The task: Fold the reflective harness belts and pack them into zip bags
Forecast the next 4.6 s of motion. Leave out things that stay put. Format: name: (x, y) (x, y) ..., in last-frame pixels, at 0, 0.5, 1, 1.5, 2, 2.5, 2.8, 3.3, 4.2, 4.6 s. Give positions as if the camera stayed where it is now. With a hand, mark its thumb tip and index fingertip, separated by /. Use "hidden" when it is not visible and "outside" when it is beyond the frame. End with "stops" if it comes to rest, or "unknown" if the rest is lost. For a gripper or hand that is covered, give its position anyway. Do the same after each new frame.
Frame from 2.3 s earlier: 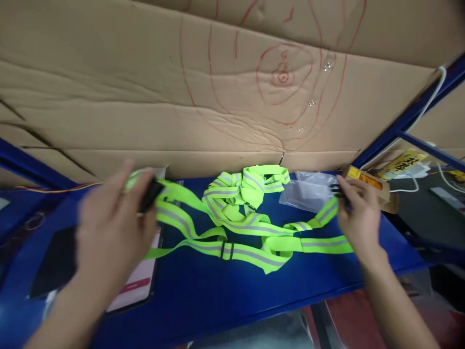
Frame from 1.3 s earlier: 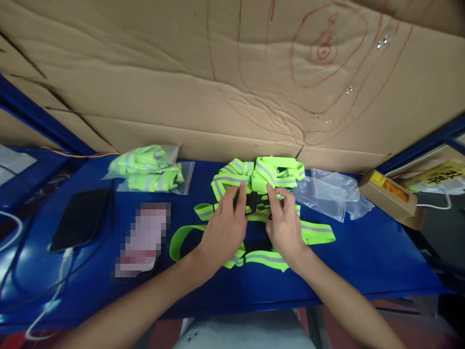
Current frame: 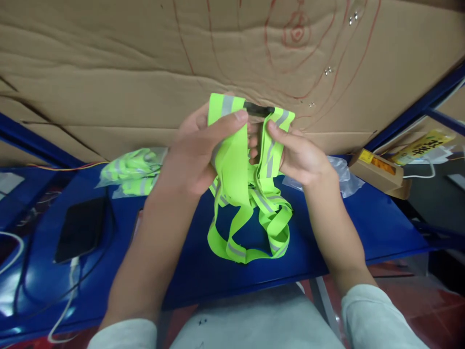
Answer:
neon reflective harness belt: (247, 174) (252, 183) (262, 181) (260, 177) (257, 173) (258, 197) (265, 191) (277, 178) stops
left hand: (251, 114)/(237, 100) (273, 149)/(272, 141) (279, 151)/(281, 140) (260, 131)/(263, 137) (279, 156)/(274, 135) (278, 171)/(278, 156) (284, 176)/(282, 162) (297, 191)/(302, 178) (269, 189)/(291, 157) (229, 143)/(252, 77)
right hand: (261, 122)/(243, 130) (279, 120)/(278, 137) (280, 124)/(261, 141) (268, 134)/(264, 136) (271, 124)/(256, 130) (272, 165)/(263, 152) (276, 170)/(283, 155) (293, 143)/(294, 124) (298, 146)/(291, 124) (297, 157)/(292, 130)

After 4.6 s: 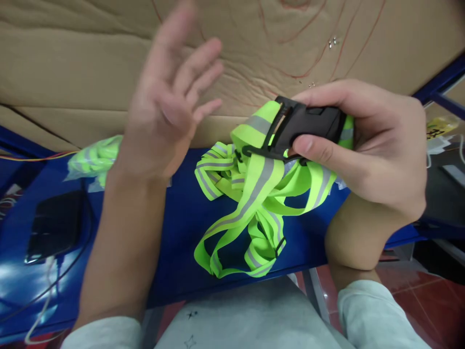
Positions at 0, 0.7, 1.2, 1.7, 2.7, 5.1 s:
neon reflective harness belt: (269, 174) (255, 168) (254, 180) (243, 166) (247, 157) (181, 105)
left hand: (189, 119)/(233, 25) (264, 139)/(271, 133) (282, 163)/(283, 156) (264, 147)/(271, 135) (241, 104)/(264, 112) (145, 65)/(155, 66)
right hand: (293, 144)/(288, 107) (264, 112)/(264, 82) (270, 134)/(249, 122) (265, 168)/(247, 161) (264, 137)/(236, 116) (226, 146)/(237, 136)

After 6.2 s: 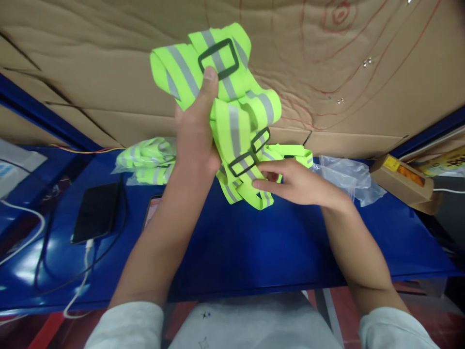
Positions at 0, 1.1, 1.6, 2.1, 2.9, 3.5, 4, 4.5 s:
neon reflective harness belt: (225, 102) (204, 101) (208, 105) (213, 97) (294, 186) (275, 220) (274, 221) (263, 228)
left hand: (204, 66)/(211, 54) (172, 65)/(198, 57) (172, 69)/(208, 45) (195, 71)/(206, 66) (313, 186)/(304, 171) (291, 227)/(290, 219) (291, 235)/(297, 227) (290, 238)/(295, 240)
right hand: (251, 183)/(272, 186) (238, 190)/(230, 189) (225, 178)/(228, 162) (261, 210)/(256, 201) (306, 178)/(307, 174) (273, 212)/(277, 199) (273, 212)/(282, 177) (280, 235)/(261, 213)

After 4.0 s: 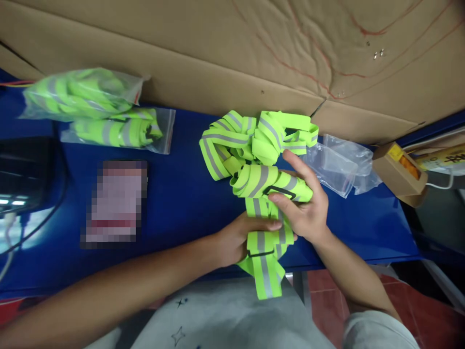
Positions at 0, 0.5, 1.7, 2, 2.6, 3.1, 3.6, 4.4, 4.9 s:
neon reflective harness belt: (267, 208) (253, 217) (257, 183) (243, 177) (278, 199) (415, 206) (352, 216) (281, 212) (281, 219)
clear plastic zip bag: (332, 171) (332, 171) (332, 171) (332, 171) (332, 171) (330, 169) (237, 241) (223, 231) (229, 232)
left hand: (287, 228)/(291, 215) (286, 233)/(289, 233) (255, 182)/(262, 168) (256, 186)/(254, 169) (281, 232)/(263, 164) (332, 209)/(355, 200) (267, 280)/(270, 246) (257, 234)/(260, 204) (270, 248)/(269, 193)
right hand: (268, 199)/(287, 154) (274, 229)/(254, 200) (273, 192)/(266, 184) (261, 220)/(249, 202) (274, 215)/(273, 184) (421, 206)/(431, 203) (355, 215)/(360, 204) (277, 223)/(273, 201) (279, 224)/(276, 204)

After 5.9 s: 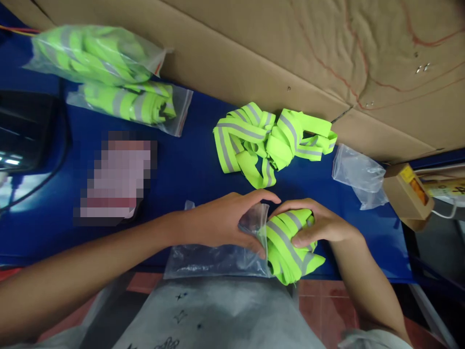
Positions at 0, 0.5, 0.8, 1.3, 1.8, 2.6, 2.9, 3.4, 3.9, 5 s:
neon reflective harness belt: (291, 244) (274, 219) (276, 220) (263, 207) (263, 221) (264, 231) (255, 232) (229, 235) (242, 231) (242, 220)
clear plastic zip bag: (218, 247) (220, 232) (226, 255) (220, 241) (226, 247) (234, 251) (236, 247) (229, 232) (243, 220) (246, 209)
left hand: (270, 258)/(281, 203) (268, 253)/(287, 190) (273, 252)/(276, 181) (271, 222)/(272, 199) (275, 244)/(276, 184) (280, 242)/(281, 198) (277, 225)/(276, 189) (273, 201)/(271, 184) (269, 202)/(267, 202) (251, 166)/(259, 171)
right hand: (294, 249)/(274, 220) (264, 229)/(270, 196) (276, 226)/(283, 190) (267, 218)/(270, 189) (267, 220)/(265, 203) (271, 221)/(275, 222) (273, 215)/(265, 208) (249, 240)/(250, 231) (280, 214)/(288, 219) (285, 200)/(286, 202)

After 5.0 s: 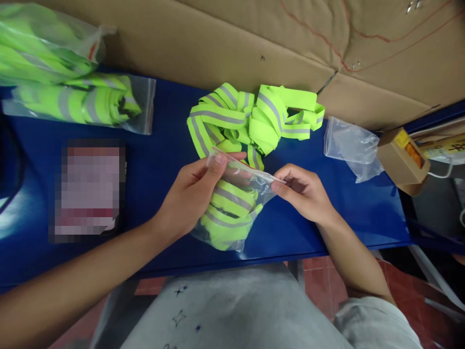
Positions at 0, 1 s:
neon reflective harness belt: (229, 213) (239, 233)
clear plastic zip bag: (232, 202) (239, 221)
left hand: (228, 154)/(241, 159) (264, 206)/(261, 171)
right hand: (271, 186)/(274, 187) (266, 195)/(271, 197)

